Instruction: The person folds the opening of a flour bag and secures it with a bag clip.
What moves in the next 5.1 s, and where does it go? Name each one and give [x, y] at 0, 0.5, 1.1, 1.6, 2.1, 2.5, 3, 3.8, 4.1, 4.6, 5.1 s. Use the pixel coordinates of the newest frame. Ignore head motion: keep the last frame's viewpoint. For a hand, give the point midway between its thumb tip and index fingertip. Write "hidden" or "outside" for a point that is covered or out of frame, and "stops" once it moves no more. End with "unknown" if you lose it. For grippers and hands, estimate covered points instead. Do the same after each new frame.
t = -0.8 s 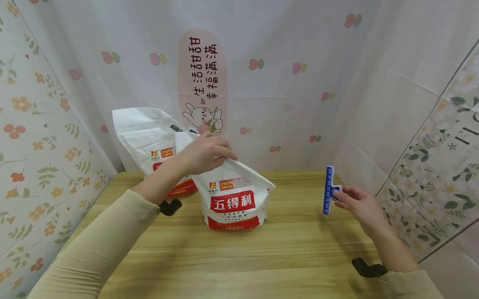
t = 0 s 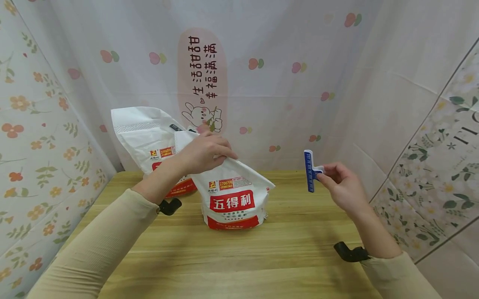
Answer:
blue and white bag clip: [311, 171] [298, 164] [266, 167] [257, 169] [250, 169] [246, 169] [245, 168] [254, 168] stops
left hand: [234, 159] [234, 158] [234, 158] [235, 157] [233, 156] [235, 155] [236, 155] [235, 154] [235, 155] [241, 149] [240, 148]
right hand: [322, 173] [311, 165] [278, 167] [267, 168] [262, 169] [258, 169] [256, 169] [271, 166] [277, 180] [274, 185] [274, 184]

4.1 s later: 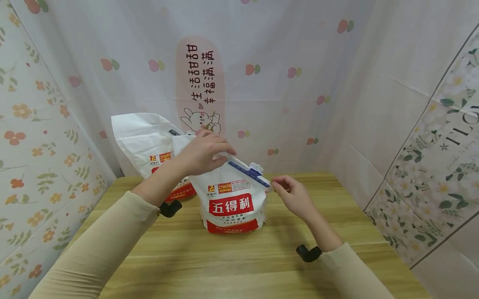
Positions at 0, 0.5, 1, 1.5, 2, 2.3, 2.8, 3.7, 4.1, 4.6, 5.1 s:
left hand: [233, 158] [238, 152] [238, 151] [237, 150] [230, 144] [234, 141] [227, 140] [188, 162] [188, 162] [198, 168] [196, 166]

